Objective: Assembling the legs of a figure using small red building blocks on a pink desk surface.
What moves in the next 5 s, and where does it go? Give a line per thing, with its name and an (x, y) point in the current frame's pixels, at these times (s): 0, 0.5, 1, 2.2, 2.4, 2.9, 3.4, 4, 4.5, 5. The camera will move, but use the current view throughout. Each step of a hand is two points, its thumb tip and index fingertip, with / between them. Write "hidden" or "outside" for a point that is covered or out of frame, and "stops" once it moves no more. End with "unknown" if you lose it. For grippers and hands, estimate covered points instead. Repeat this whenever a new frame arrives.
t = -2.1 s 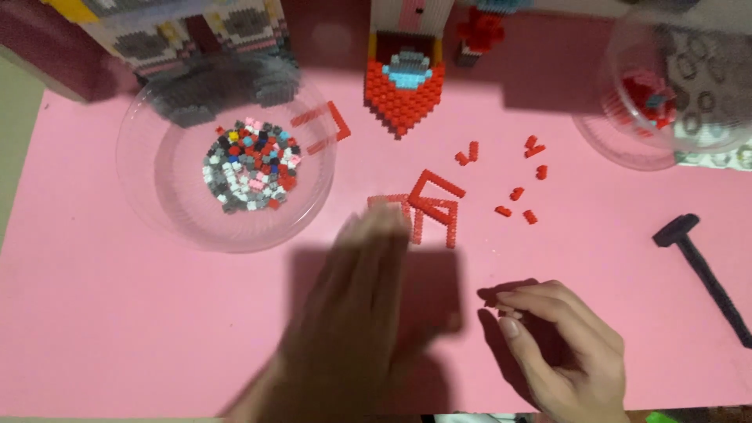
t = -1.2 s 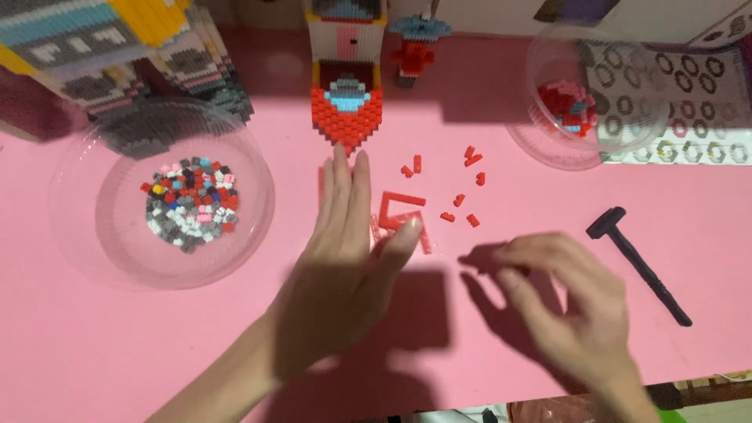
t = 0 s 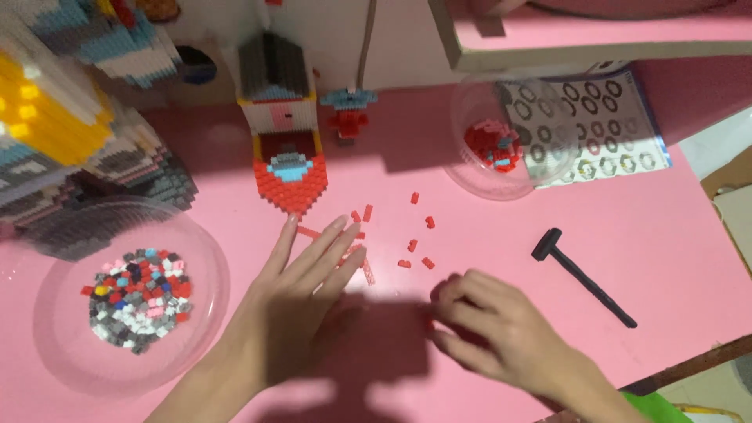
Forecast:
red block strip: hidden hidden hidden (431, 317) (431, 323) (431, 341) (420, 334) stops
small red block: (368, 213) (368, 213) (368, 213) (368, 213) (368, 213) (368, 213) (377, 222) (449, 359) (445, 351) (436, 337)
left hand: (355, 297)/(358, 253) (427, 365)/(440, 324) (397, 349)/(426, 323) (397, 317)/(415, 304) (418, 332)/(432, 313) (415, 321)/(402, 348) (423, 327)/(404, 326) (408, 326)/(412, 314) (409, 327)/(407, 322) (404, 321)/(406, 318)
right hand: (429, 326)/(421, 305) (543, 144)/(529, 131) (508, 157)/(492, 129) (523, 131)/(532, 130) (454, 209)/(453, 199) (470, 203)/(468, 198) (380, 225)/(385, 215) (450, 363)/(452, 341) (447, 352)/(440, 342) (441, 335)/(432, 324)

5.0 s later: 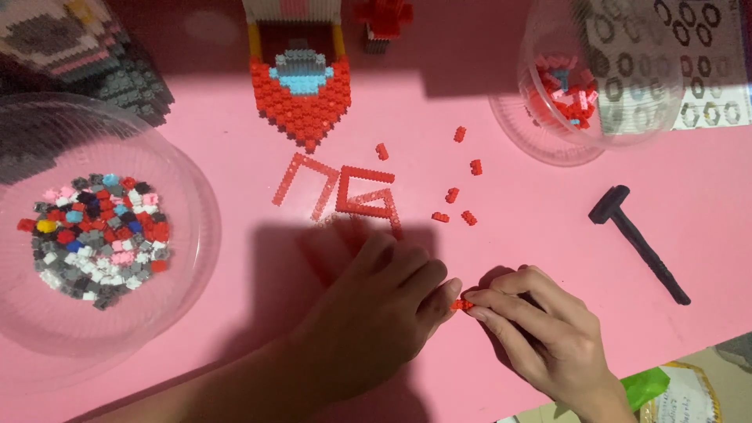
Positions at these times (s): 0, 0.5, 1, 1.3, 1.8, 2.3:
left hand: (437, 289)/(439, 285) (444, 295)/(440, 288) (428, 302)/(419, 313) (427, 285)/(415, 312) (464, 320)/(448, 292) (460, 339)/(444, 320)
right hand: (480, 308)/(470, 295) (464, 304)/(463, 293) (616, 176)/(625, 167) (584, 121)/(570, 105) (580, 116)/(581, 103) (504, 333)/(509, 317)

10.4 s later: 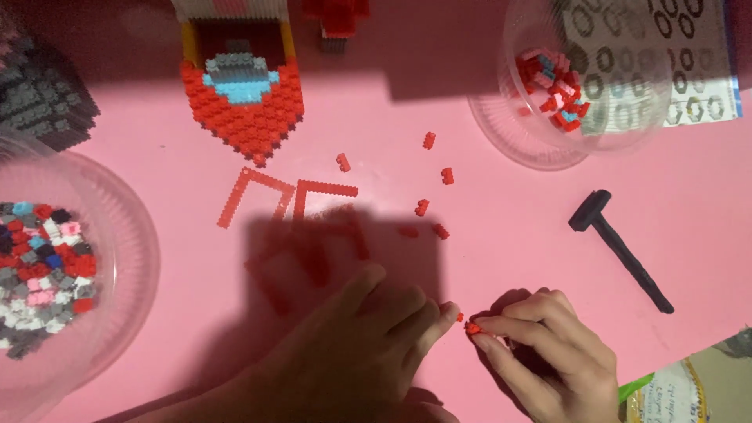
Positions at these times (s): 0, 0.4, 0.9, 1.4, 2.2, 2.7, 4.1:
red block strip: hidden hidden hidden hidden (424, 330) (421, 328) (416, 349)
red block piece: (458, 317) (455, 312) (458, 312) (459, 308) (458, 313) (454, 328) (424, 341)
left hand: (453, 401)/(443, 310) (450, 394)/(448, 296) (445, 374)/(448, 298) (465, 388)/(438, 321) (390, 392)/(426, 343) (397, 387)/(419, 334) (389, 375)/(358, 397)
right hand: (475, 338)/(477, 324) (468, 325)/(473, 312) (470, 313)/(479, 320) (480, 315)/(471, 306) (460, 331)/(460, 297) (445, 331)/(448, 319) (422, 342)/(426, 331)

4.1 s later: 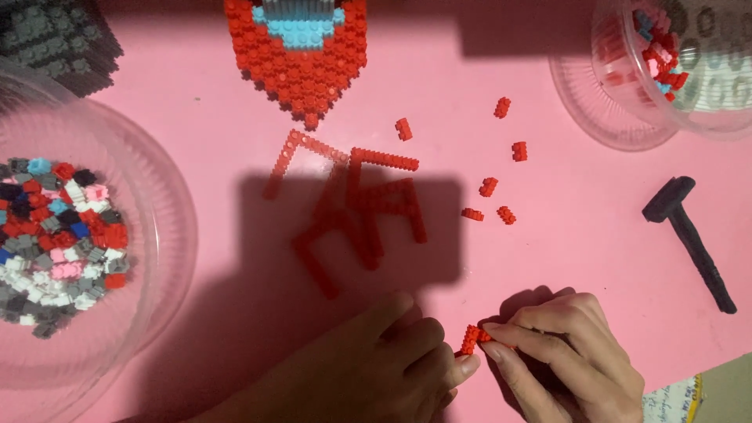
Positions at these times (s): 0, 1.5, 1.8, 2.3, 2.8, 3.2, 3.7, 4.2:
red block strip: (469, 341) (450, 329) (450, 341) (446, 356) stops
small red block: (472, 214) (483, 226) (501, 259) (496, 263) (499, 260) (505, 263) stops
small red block: (506, 215) (506, 215) (506, 215) (511, 217) (512, 271) (515, 270) (511, 263) (512, 265)
left hand: (445, 369)/(409, 389) (474, 383)/(401, 388) (473, 403)/(401, 409) (479, 307)/(492, 249) (447, 236)/(457, 258) (444, 240)/(438, 282) (449, 255)/(434, 287) (456, 255)/(431, 290)
right hand: (481, 337)/(486, 325) (492, 240)/(496, 227) (506, 279)/(506, 265) (525, 236)/(518, 221) (513, 289)/(520, 262) (525, 277)/(520, 264) (519, 265)/(517, 252) (518, 265)/(519, 253)

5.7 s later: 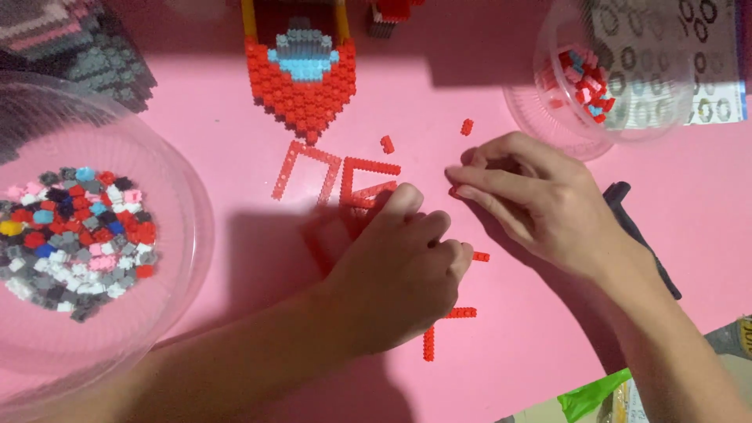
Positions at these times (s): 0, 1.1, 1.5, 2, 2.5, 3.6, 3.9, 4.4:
small red block: (479, 256) (479, 252) (479, 252) (478, 250) (476, 249) (464, 358) (455, 361) (434, 355)
small red block: (455, 190) (492, 261) (493, 262) (492, 260) hidden hidden hidden hidden
left hand: (420, 244)/(413, 286) (437, 239)/(426, 271) (436, 244)/(419, 279) (437, 243)/(418, 280) (440, 257)/(425, 279) (409, 377)/(453, 323) (415, 382)/(432, 329) (409, 378)/(422, 327)
right hand: (463, 194)/(451, 172) (499, 257)/(498, 250) (497, 257)/(497, 248) (498, 258)/(496, 249) (500, 250)/(492, 241) (469, 369)/(469, 351) (462, 371)/(455, 355) (441, 361)/(441, 348)

